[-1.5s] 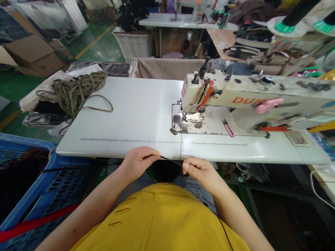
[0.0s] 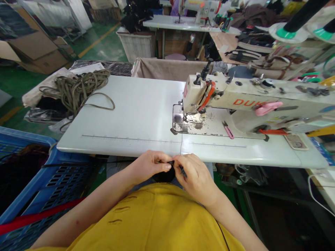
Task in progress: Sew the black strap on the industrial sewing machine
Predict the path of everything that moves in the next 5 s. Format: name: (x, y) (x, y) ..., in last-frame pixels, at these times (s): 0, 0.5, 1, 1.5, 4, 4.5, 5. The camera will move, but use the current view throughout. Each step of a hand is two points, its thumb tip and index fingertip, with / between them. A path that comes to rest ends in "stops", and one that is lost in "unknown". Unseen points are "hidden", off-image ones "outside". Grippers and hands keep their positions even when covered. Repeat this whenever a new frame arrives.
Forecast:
thin black strap: (172, 163) (173, 162) (172, 163) (171, 163) hidden hidden (179, 151)
right hand: (179, 166)/(173, 160) (178, 165)/(174, 160) (177, 168)/(171, 165) (190, 156)/(188, 157) unknown

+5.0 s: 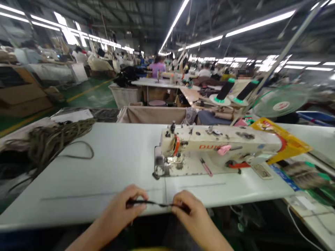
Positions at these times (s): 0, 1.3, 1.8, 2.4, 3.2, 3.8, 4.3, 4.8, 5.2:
thin black strap: (159, 204) (140, 223) (143, 224) (148, 223) (138, 219) (145, 223) (147, 223) (138, 230) (145, 225)
left hand: (143, 206)/(146, 202) (139, 221)/(139, 228) (139, 224)/(139, 230) (143, 224)/(145, 228) (139, 216)/(139, 222) (145, 225)/(138, 239) (145, 221)/(142, 232) (144, 230)/(138, 242) (144, 224)/(130, 237)
right hand: (173, 206)/(174, 209) (161, 218)/(154, 210) (152, 223)/(146, 228) (156, 217)/(151, 224) (165, 205)/(162, 208) (153, 216)/(154, 221) (162, 222)/(157, 229) (149, 240)/outside (155, 230)/(153, 242)

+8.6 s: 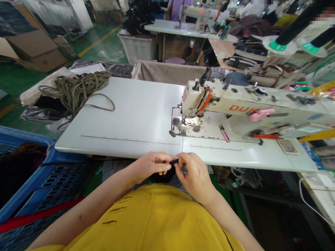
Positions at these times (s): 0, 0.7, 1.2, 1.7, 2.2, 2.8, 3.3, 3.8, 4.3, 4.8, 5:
thin black strap: (174, 162) (173, 161) (172, 162) (172, 163) (164, 163) (172, 163) (169, 158) (166, 153) (172, 153) (172, 156) (174, 159)
left hand: (171, 167)/(178, 166) (170, 165)/(174, 164) (170, 166)/(172, 166) (169, 165)/(171, 167) (167, 162)/(163, 169) (171, 163)/(167, 169) (169, 162)/(159, 165) (165, 154)/(159, 156) (164, 151)/(162, 155) (162, 156)/(163, 155) (163, 156)/(164, 157)
right hand: (180, 163)/(175, 157) (181, 161)/(176, 158) (178, 164)/(175, 163) (188, 159)/(188, 162) (191, 156)/(192, 159) (185, 176)/(185, 184) (173, 168)/(177, 178) unknown

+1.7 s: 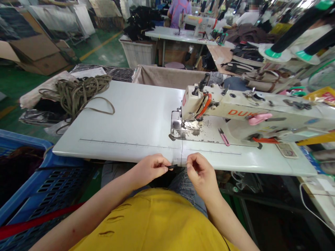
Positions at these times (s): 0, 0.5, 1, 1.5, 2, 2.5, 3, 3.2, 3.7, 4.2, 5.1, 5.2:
thin black strap: (171, 167) (164, 168) (171, 167) (169, 162) (166, 158) (172, 157) (172, 161) (174, 164) (168, 164) (170, 167) (166, 164) (166, 164)
left hand: (168, 170)/(171, 171) (166, 166)/(162, 173) (171, 167)/(166, 174) (169, 166)/(159, 169) (165, 158)/(159, 160) (164, 156)/(162, 160) (162, 160)/(162, 159) (163, 161)/(163, 162) (165, 163)/(164, 167) (166, 164)/(165, 169) (165, 161)/(165, 167) (164, 160)/(164, 167)
right hand: (188, 164)/(188, 166) (190, 160)/(191, 164) (185, 181)/(185, 189) (173, 172)/(177, 183) unknown

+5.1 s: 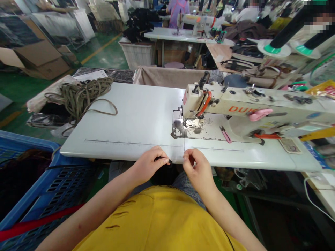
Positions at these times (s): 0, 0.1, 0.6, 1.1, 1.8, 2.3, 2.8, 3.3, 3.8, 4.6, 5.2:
thin black strap: (169, 162) (169, 162) (171, 162) (169, 161) (168, 160) (171, 161) (170, 162) (178, 163) (137, 153) (173, 162) (180, 163)
left hand: (168, 158)/(168, 164) (167, 158)/(167, 164) (169, 159)/(168, 164) (169, 158)/(168, 164) (159, 153)/(156, 160) (172, 167)/(170, 173) (168, 159)/(157, 163) (179, 159)/(166, 167) (145, 140)/(131, 151) (160, 157)/(158, 160) (166, 157)/(164, 161)
right hand: (185, 157)/(184, 160) (186, 155)/(184, 157) (176, 162)/(172, 163) (183, 158)/(183, 161) (183, 168)/(183, 174) (182, 170)/(182, 179) (186, 166)/(187, 173) (189, 162)/(195, 171) (227, 170)/(229, 178) (188, 167)/(189, 175) (197, 168)/(195, 173)

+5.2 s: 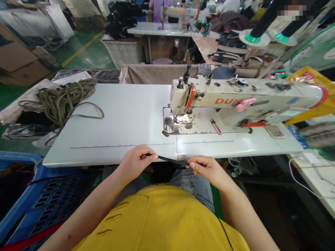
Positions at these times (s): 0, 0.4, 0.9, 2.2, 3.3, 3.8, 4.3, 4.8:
thin black strap: (172, 160) (173, 161) (173, 160) (173, 158) (171, 168) (171, 165) (171, 163) (174, 156)
left hand: (157, 156)/(156, 160) (156, 158)/(157, 160) (155, 155)/(155, 157) (151, 152)/(154, 151) (171, 173)/(174, 172) (171, 173)/(171, 174) (171, 172)/(171, 172) (174, 167)/(176, 158)
right hand: (189, 164)/(188, 168) (192, 164)/(190, 166) (194, 169)/(193, 167) (199, 165)/(196, 166) (178, 170)/(174, 163) (177, 167)/(171, 160) (179, 165)/(173, 160) (177, 159)/(176, 161)

